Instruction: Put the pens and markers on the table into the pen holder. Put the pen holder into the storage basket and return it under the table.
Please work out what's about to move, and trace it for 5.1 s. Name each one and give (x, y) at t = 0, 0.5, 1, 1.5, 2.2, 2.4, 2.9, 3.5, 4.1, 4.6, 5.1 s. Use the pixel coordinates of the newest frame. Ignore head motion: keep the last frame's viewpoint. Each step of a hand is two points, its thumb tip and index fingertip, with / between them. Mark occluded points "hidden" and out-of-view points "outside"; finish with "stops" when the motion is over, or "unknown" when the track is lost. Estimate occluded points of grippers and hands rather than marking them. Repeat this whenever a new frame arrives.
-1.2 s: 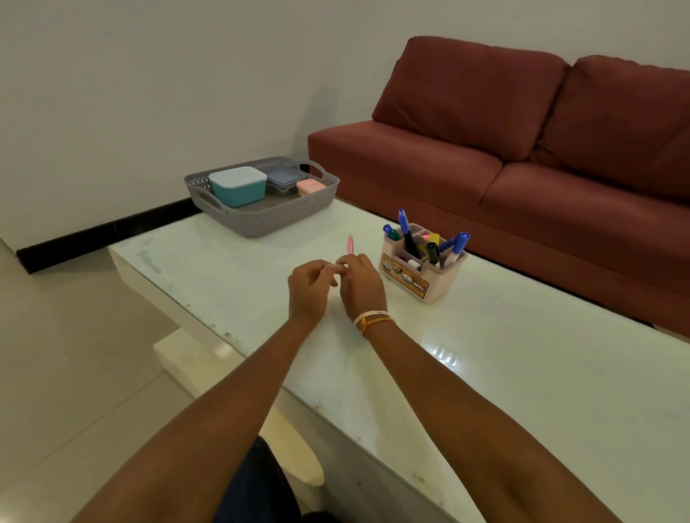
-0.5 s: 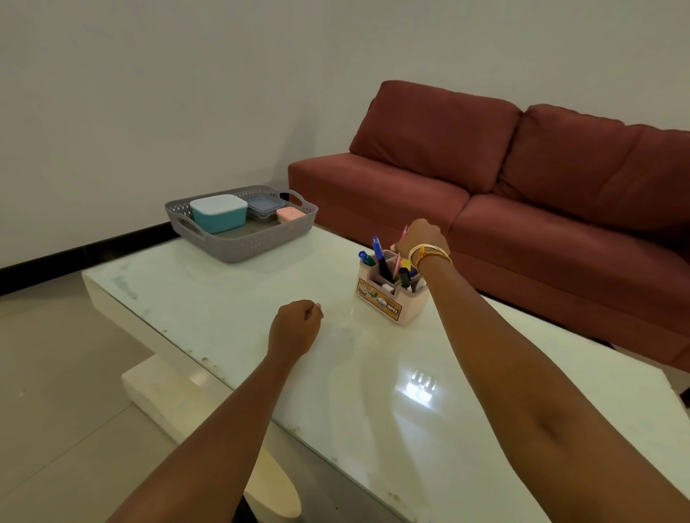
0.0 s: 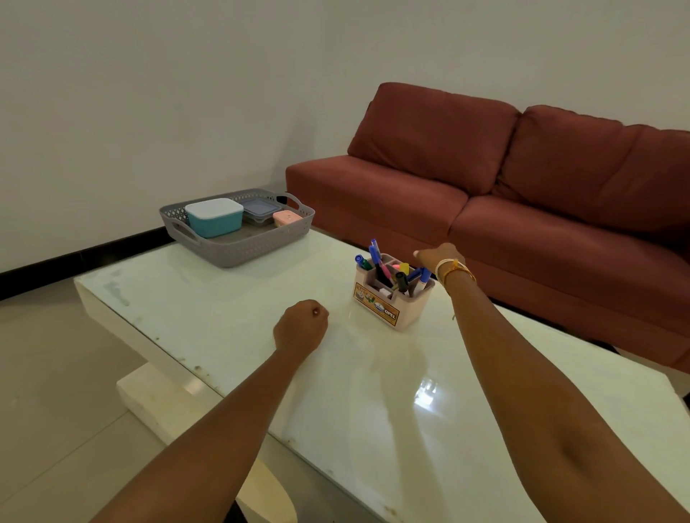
pink pen: (386, 272) (364, 264) (309, 219) (306, 225) (303, 232) (300, 246) (301, 251) (303, 249) (212, 6) outside outside
beige pen holder: (391, 297) (374, 293) (307, 240) (267, 190) (294, 257) (295, 276) (287, 293) (265, 221) hidden hidden hidden
gray storage basket: (238, 230) (238, 230) (238, 230) (235, 226) (259, 267) (262, 272) (269, 282) (272, 266) outside outside outside
left hand: (318, 313)/(324, 316) (358, 289)/(351, 279) (289, 238)/(289, 240) (238, 251)/(246, 245) (314, 301)/(312, 289) (317, 308)/(318, 297) (222, 275)/(217, 254) (195, 280)/(202, 279) outside outside outside
right hand: (416, 252)/(428, 261) (404, 288)/(398, 291) (329, 242)/(332, 244) (277, 194)/(287, 198) (310, 239)/(321, 244) (315, 250)/(319, 255) (315, 289)/(333, 283) (330, 291)/(328, 278) (283, 48)/(304, 62) outside outside

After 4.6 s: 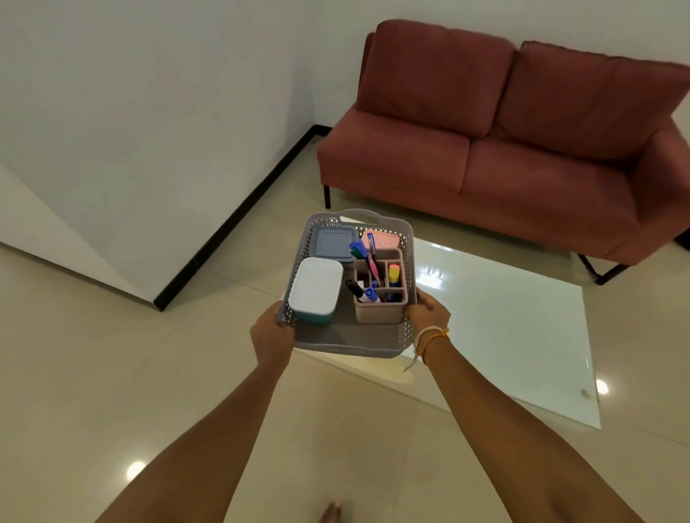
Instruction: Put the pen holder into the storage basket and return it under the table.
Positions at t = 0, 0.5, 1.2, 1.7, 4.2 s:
pink pen: (373, 266) (374, 286) (336, 362) (326, 389) (368, 345)
beige pen holder: (381, 292) (379, 311) (340, 376) (333, 403) (371, 355)
gray storage basket: (348, 286) (348, 305) (320, 375) (312, 412) (356, 358)
left hand: (279, 322)/(290, 311) (276, 337)/(287, 320) (276, 401)/(283, 394) (267, 423)/(270, 427) (344, 370)/(343, 363)
right hand: (403, 305)/(410, 290) (400, 327)/(412, 312) (355, 385)/(362, 371) (351, 406)/(354, 391) (379, 376)/(382, 370)

